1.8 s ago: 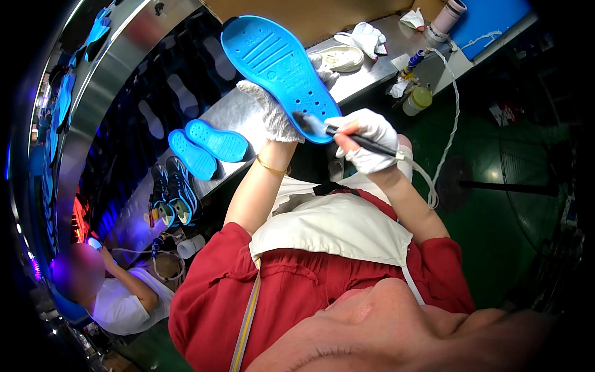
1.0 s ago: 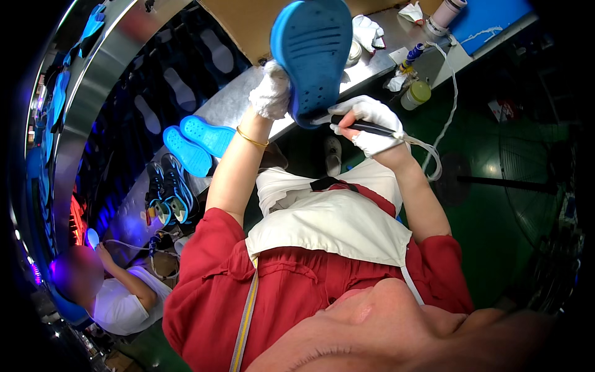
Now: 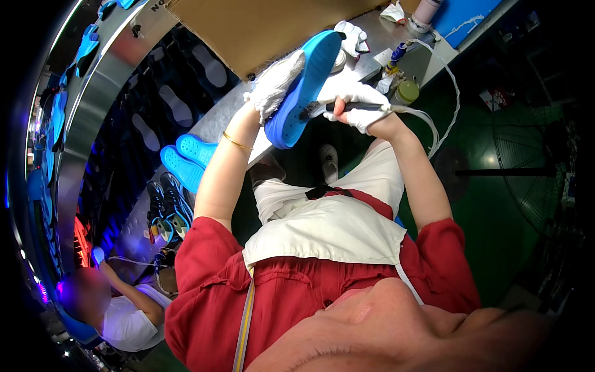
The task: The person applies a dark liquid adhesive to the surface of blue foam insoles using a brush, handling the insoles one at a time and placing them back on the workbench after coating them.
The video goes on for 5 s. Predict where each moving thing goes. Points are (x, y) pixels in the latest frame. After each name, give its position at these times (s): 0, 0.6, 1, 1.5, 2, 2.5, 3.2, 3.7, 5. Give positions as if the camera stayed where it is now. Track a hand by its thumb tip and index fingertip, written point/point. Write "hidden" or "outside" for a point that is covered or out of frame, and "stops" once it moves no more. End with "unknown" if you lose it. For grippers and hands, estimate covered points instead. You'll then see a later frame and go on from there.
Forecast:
black-handled glue brush with hose: (346, 107) (362, 104) (355, 124) (334, 155) (356, 119) (338, 136) (336, 145) (335, 135) (392, 66)
blue foam insole: (305, 88) (296, 112) (314, 124) (296, 104) (297, 97) (293, 71) (292, 67) (305, 64) (333, 92)
left hand: (301, 57)/(311, 66) (272, 102)/(304, 92) (280, 104)/(316, 99) (262, 89)/(300, 78) (249, 94)/(301, 73) (253, 88)/(295, 65) (249, 71)/(295, 56) (262, 58)/(309, 59) (298, 77)/(346, 87)
right hand: (337, 120)/(340, 117) (351, 103)/(358, 96) (337, 122)/(343, 108) (324, 147)/(321, 136) (342, 123)/(346, 116) (325, 137)/(331, 130) (325, 149)/(327, 145) (327, 137)/(327, 134) (381, 67)/(381, 65)

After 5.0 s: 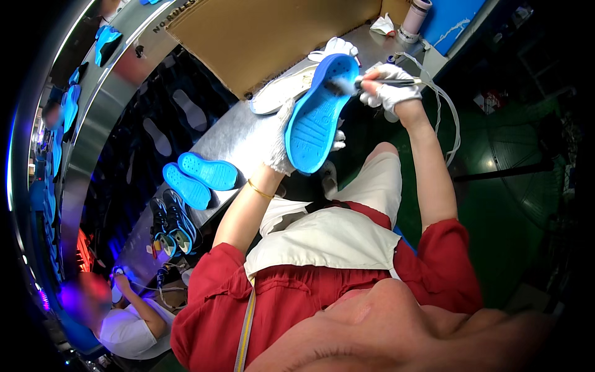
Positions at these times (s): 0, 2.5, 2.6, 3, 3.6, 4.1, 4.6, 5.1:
black-handled glue brush with hose: (372, 84) (373, 110) (366, 117) (326, 141) (297, 153) (310, 176) (303, 165) (309, 147)
blue foam insole: hidden outside (129, 39) (274, 185) (280, 163) (280, 173) (268, 127) (238, 107)
left hand: (288, 100)/(332, 105) (118, 23)/(116, 7) (64, 82)/(74, 67) (233, 133)/(278, 128) (241, 138)/(268, 128) (244, 148)/(292, 145) (239, 131)/(288, 113) (205, 128)/(257, 85)
right hand: (362, 85)/(362, 83) (364, 114)/(369, 104) (358, 116)/(363, 107) (317, 140)/(324, 130) (285, 156)/(287, 143) (298, 180)/(302, 172) (297, 165)/(299, 158) (303, 149)/(304, 145)

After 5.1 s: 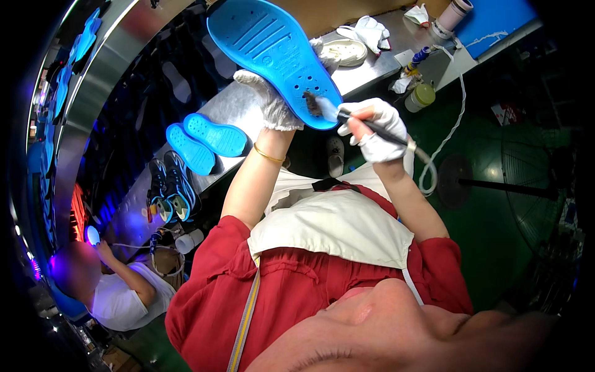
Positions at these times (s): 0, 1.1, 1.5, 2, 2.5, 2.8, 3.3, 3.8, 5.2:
black-handled glue brush with hose: (359, 122) (367, 114) (378, 89) (393, 93) (372, 118) (364, 134) (357, 143) (372, 125) (370, 127)
blue foam insole: (274, 60) (338, 72) (337, 72) (290, 74) (338, 113) (330, 99) (318, 87) (334, 59) (346, 53)
left hand: (228, 81)/(302, 38) (340, 45)/(343, 51) (349, 40)/(348, 46) (263, 45)/(306, 47) (310, 87)/(344, 88) (301, 78)/(341, 73) (277, 65)/(320, 58) (288, 66)/(334, 53) (307, 33)/(349, 45)
right hand: (350, 122)/(353, 118) (359, 125)/(360, 118) (366, 101)/(372, 95) (384, 95)/(392, 87) (363, 111)/(368, 101) (356, 126)/(357, 114) (351, 139)/(354, 132) (364, 123)/(371, 117) (361, 128)/(364, 125)

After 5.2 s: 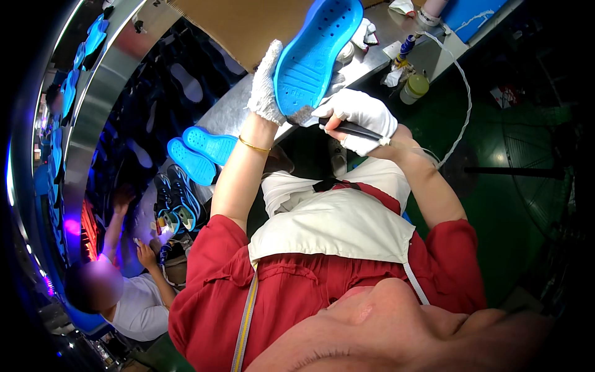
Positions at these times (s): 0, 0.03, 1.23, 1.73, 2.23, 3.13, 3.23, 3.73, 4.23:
black-handled glue brush with hose: (342, 126) (343, 126) (414, 40) (403, 97) (468, 77) (462, 102) (447, 96) (362, 115) (326, 123)
blue foam insole: (314, 56) (317, 56) (342, 75) (319, 60) outside hidden hidden hidden hidden
blue foam insole: hidden hidden (84, 33) (84, 33) (84, 33) outside outside (292, 159) (311, 132)
left hand: (272, 43)/(316, 47) (274, 43)/(317, 49) (303, 52)/(357, 69) (274, 58)/(323, 53) unknown
right hand: (334, 129)/(335, 126) (334, 130)/(335, 127) (404, 39)/(406, 32) (386, 88)/(390, 86) (447, 77)/(466, 72) (450, 103)/(457, 94) (433, 96)/(440, 86) (348, 116)/(357, 103) (305, 125)/(312, 107)

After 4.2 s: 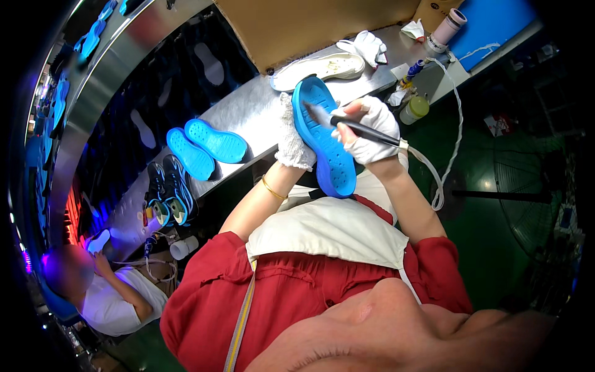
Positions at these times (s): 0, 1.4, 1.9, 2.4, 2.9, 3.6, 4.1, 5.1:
black-handled glue brush with hose: (355, 127) (351, 144) (362, 123) (360, 122) (360, 123) (386, 108) (375, 128) (378, 120)
blue foam insole: (323, 137) (292, 85) (281, 73) (327, 74) (324, 89) (296, 96) (328, 122) (318, 94)
left hand: (279, 96)/(311, 86) (285, 86)/(321, 73) (234, 87)/(307, 52) (293, 61)/(339, 64) (334, 54)/(339, 63) (275, 67)/(321, 75) (306, 97)/(342, 99) (283, 79)/(331, 70)
right hand: (336, 126)/(345, 111) (338, 143)/(341, 138) (362, 128)/(363, 116) (352, 133)/(354, 126) (350, 131)/(353, 126) (375, 108)/(383, 102) (355, 130)/(363, 118) (366, 119)/(369, 116)

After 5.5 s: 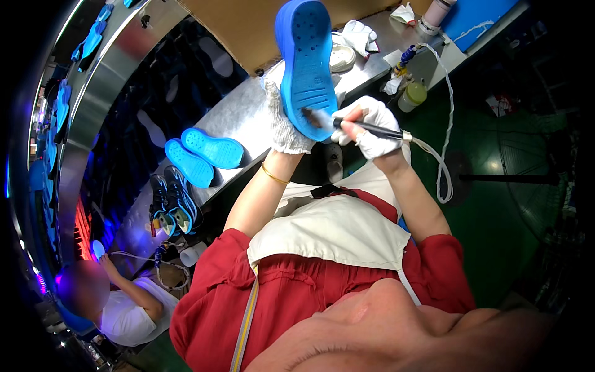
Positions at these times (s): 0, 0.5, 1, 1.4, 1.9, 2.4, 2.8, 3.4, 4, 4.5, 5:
black-handled glue brush with hose: (356, 126) (346, 140) (356, 127) (345, 127) (367, 107) (378, 92) (377, 113) (421, 115) (350, 145) (323, 176) (294, 130)
blue foam insole: (307, 70) (303, 65) (297, 59) (324, 59) (350, 82) (355, 81) (330, 73) hidden hidden hidden hidden
blue foam insole: hidden hidden hidden hidden hidden hidden outside outside outside (256, 150) (307, 144)
left hand: (264, 85)/(307, 68) (254, 75)/(309, 55) (253, 60)/(304, 49) (283, 46)/(327, 55) (333, 58)/(344, 69) (336, 56)/(351, 61) (291, 56)/(333, 62) unknown
right hand: (341, 127)/(344, 124) (337, 140)/(340, 141) (347, 133)/(352, 126) (343, 136)/(344, 130) (358, 120)/(359, 115) (372, 99)/(371, 92) (376, 110)/(379, 107) (399, 111)/(407, 107) (336, 152)/(344, 147) (298, 175)/(305, 161) (279, 129)/(283, 121)

